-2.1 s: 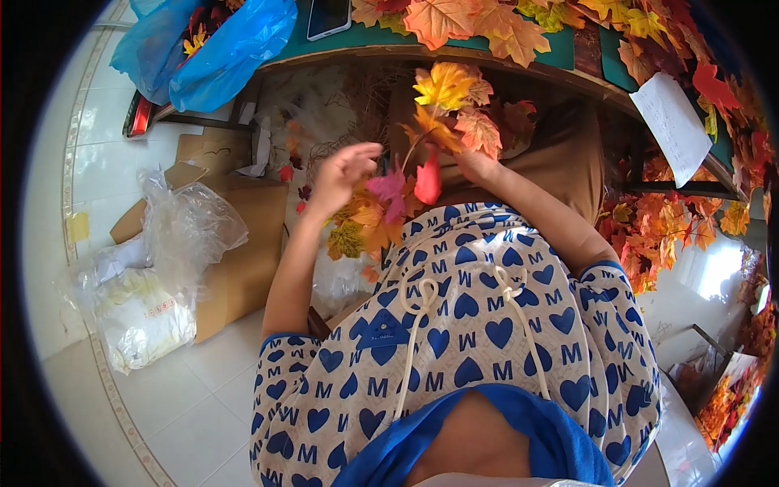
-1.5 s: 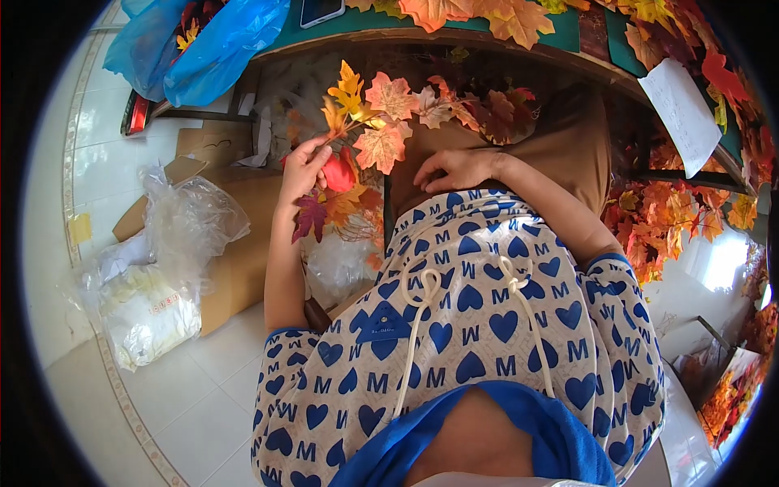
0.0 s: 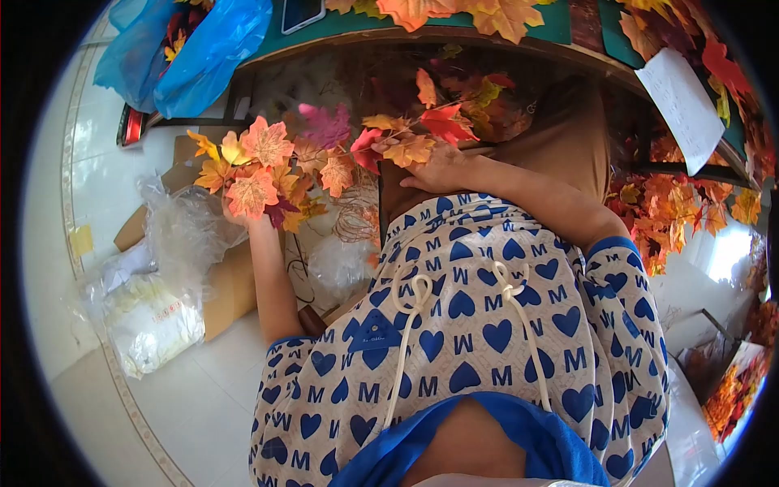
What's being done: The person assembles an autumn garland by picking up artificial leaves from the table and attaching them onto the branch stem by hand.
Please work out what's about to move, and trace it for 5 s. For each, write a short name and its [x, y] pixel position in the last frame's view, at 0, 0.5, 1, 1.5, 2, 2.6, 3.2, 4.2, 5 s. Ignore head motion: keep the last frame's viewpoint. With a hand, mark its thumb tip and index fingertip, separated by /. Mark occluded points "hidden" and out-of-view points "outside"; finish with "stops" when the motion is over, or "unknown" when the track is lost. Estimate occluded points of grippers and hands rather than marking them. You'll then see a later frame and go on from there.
autumn leaf garland branch: [344, 129] [334, 135] [324, 142] [329, 142] [334, 129] [334, 141] [318, 146] [302, 149] [300, 148]
right hand: [404, 179]/[381, 147] [396, 191]/[374, 167] [480, 86]/[479, 84] [480, 99]/[484, 77] [515, 69]/[527, 61] [524, 84]/[516, 76] [494, 120]/[471, 119] [403, 125]/[400, 116] [385, 120]/[380, 119]

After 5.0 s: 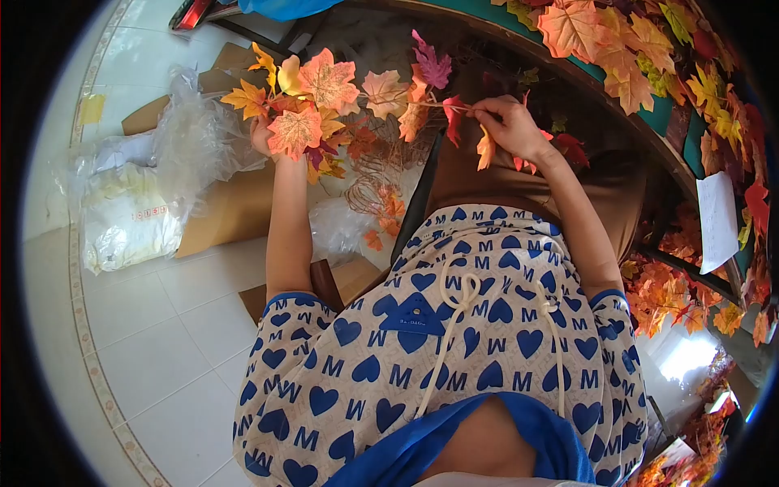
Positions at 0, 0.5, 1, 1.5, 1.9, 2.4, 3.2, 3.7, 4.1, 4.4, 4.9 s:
autumn leaf garland branch: [383, 100] [419, 97] [452, 117] [493, 118] [491, 132] [489, 142] [489, 157] [492, 156] [491, 147] [494, 144] [508, 134]
red maple leaf sprig: hidden hidden hidden hidden hidden hidden hidden hidden [524, 152] [528, 147] [554, 98]
orange veined maple leaf sprig: hidden hidden hidden hidden [488, 141] [465, 185] [451, 203] [452, 203] [479, 177] [488, 176] [482, 171]
left hand: [262, 104]/[268, 92] [314, 105]/[324, 105] [346, 146]/[345, 145] [462, 143]/[465, 120] [448, 136]/[457, 129] [452, 149]/[459, 155] [447, 190]/[446, 184] [446, 190]/[445, 186] [464, 164]/[473, 159] [475, 157]/[484, 149] [481, 138]/[493, 122]
right hand: [482, 114]/[476, 111] [526, 97]/[516, 96] [534, 102]/[523, 101] [544, 105]/[533, 104] [547, 109]/[534, 107] [534, 127]/[525, 108] [539, 189]/[526, 180] [536, 190]/[528, 178] [538, 191]/[533, 182] [548, 129]/[519, 159] [549, 132]/[543, 108]

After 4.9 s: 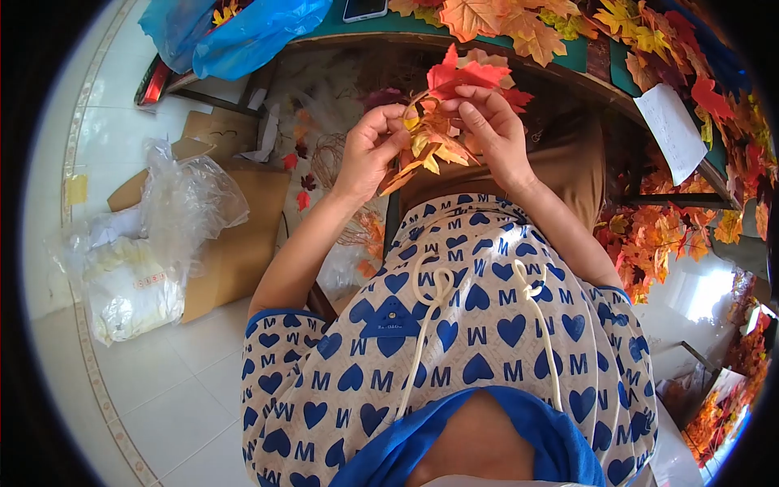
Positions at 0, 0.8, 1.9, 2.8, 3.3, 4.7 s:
autumn leaf garland branch: [432, 122] [445, 135] [457, 138] [451, 147] [444, 150] [440, 128]
red maple leaf sprig: [463, 77] [466, 123] [488, 141] [488, 152] [487, 144] [467, 144]
orange veined maple leaf sprig: [420, 161] [453, 173] [466, 178] [468, 187] [443, 203] [439, 173]
left hand: [410, 132]/[416, 116] [415, 154]/[418, 140] [434, 165]/[440, 163] [438, 182]/[440, 172] [433, 183]/[429, 148] [407, 163]/[416, 149]
right hand: [467, 107]/[458, 89] [469, 131]/[482, 84] [465, 142]/[460, 134] [468, 160]/[459, 151] [468, 156]/[458, 142] [462, 158]/[444, 142]

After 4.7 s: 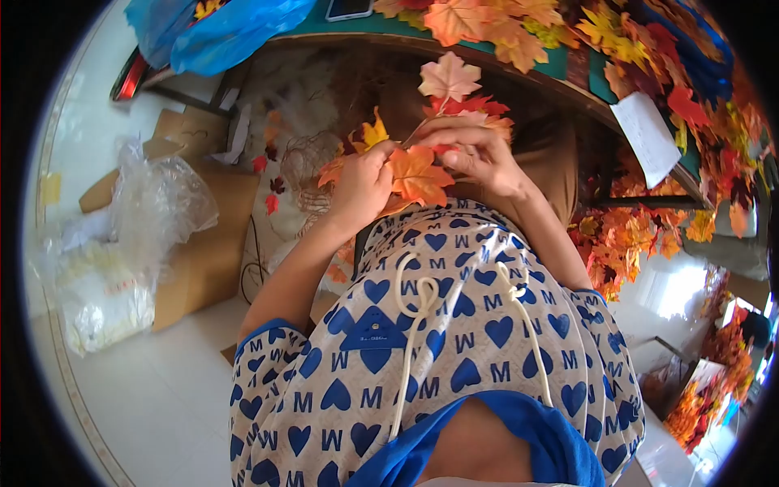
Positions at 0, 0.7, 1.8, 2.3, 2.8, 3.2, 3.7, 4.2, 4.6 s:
autumn leaf garland branch: [420, 131] [398, 161] [402, 131] [425, 149] [431, 152] [422, 147] [412, 142] [406, 144] [399, 142]
red maple leaf sprig: [448, 149] [428, 100] [480, 117] hidden outside outside stops
orange veined maple leaf sprig: [417, 177] [420, 204] [409, 165] [434, 195] [423, 221] [429, 204] [422, 183] [419, 181] [420, 176]
left hand: [384, 166]/[394, 152] [402, 155]/[406, 166] [377, 144]/[388, 158] [407, 164]/[417, 167] [416, 216]/[417, 216] [416, 176]/[415, 183] [403, 155]/[408, 164] stops
right hand: [443, 163]/[426, 146] [417, 147]/[415, 150] [468, 162]/[470, 161] unknown

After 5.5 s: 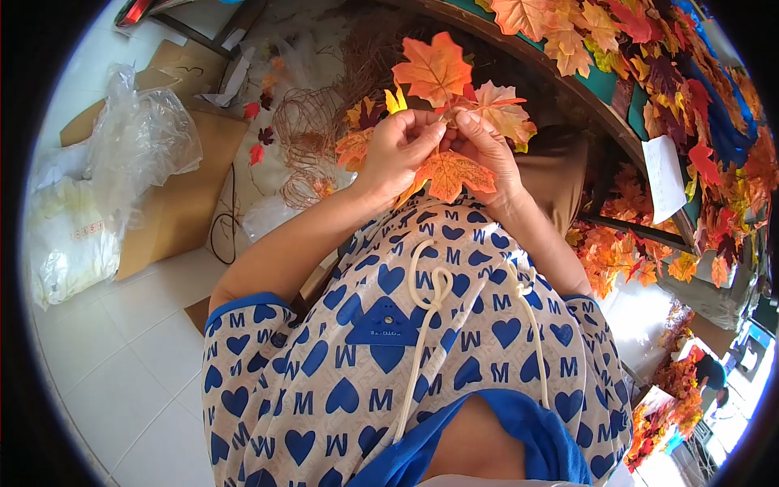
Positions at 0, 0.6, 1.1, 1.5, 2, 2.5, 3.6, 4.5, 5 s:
orange maple leaf sprig: [436, 71] [436, 75] [439, 76] [442, 75] [442, 76] [462, 84] [507, 91] [513, 125] [509, 119]
orange veined maple leaf sprig: [453, 175] [452, 174] [453, 174] [453, 173] [453, 173] [438, 172] [476, 144] [474, 99] [469, 117]
left hand: [445, 129]/[446, 125] [443, 127]/[445, 123] [440, 127]/[441, 123] [439, 126]/[442, 124] [438, 126]/[440, 125] [438, 134]/[437, 123] [432, 139]/[446, 120] [442, 149]/[440, 120] [450, 169]/[449, 175]
right hand: [464, 115]/[456, 114] [459, 121]/[448, 118] [461, 120]/[452, 117] [459, 121]/[455, 120] [457, 121]/[454, 121] [453, 127]/[451, 122] [482, 113]/[477, 103] [449, 124]/[448, 121] [453, 163]/[450, 154]

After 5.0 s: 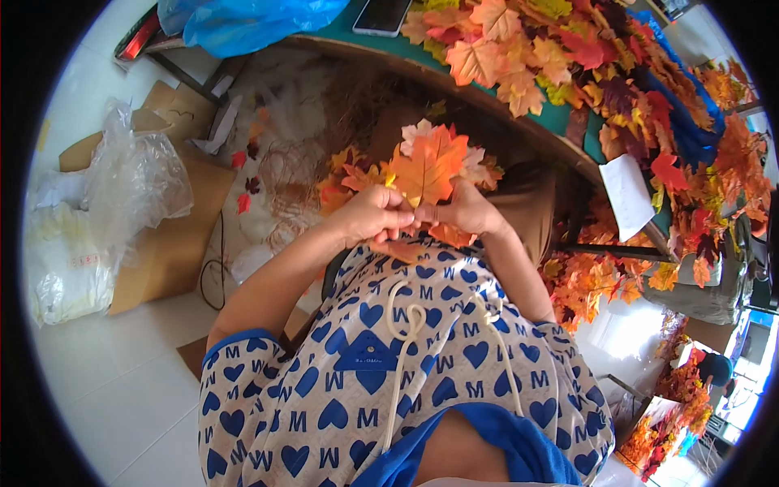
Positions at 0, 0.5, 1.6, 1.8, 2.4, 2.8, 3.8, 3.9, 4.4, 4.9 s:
autumn leaf garland branch: [402, 177] [416, 173] [441, 173] [439, 176] [439, 174] [405, 169] [426, 180] [446, 168] [413, 167] [409, 181]
orange maple leaf sprig: [466, 165] [463, 160] [465, 164] [468, 166] [464, 164] [431, 143] [454, 143] [456, 143] [440, 138] hidden
orange veined maple leaf sprig: [428, 168] [566, 59] hidden hidden hidden hidden hidden hidden hidden hidden
yellow leaf sprig: hidden hidden [639, 101] [649, 97] [672, 77] [449, 170] [462, 102] [404, 145] [409, 148] [410, 123]
left hand: [415, 216]/[415, 222] [409, 206]/[414, 202] [413, 210]/[417, 206] [417, 210]/[421, 205] [414, 207]/[418, 202] [406, 191]/[414, 183] [411, 203]/[415, 193] [409, 196]/[412, 184] [401, 181]/[403, 173] [405, 183]/[408, 171]
right hand: [416, 211]/[414, 203] [559, 85]/[564, 94] [640, 112]/[643, 106] [661, 99]/[662, 98] [688, 92]/[687, 93] [462, 187]/[462, 179] [481, 134]/[467, 128] [423, 171]/[415, 168] [415, 178]/[409, 174] [424, 169]/[414, 169]

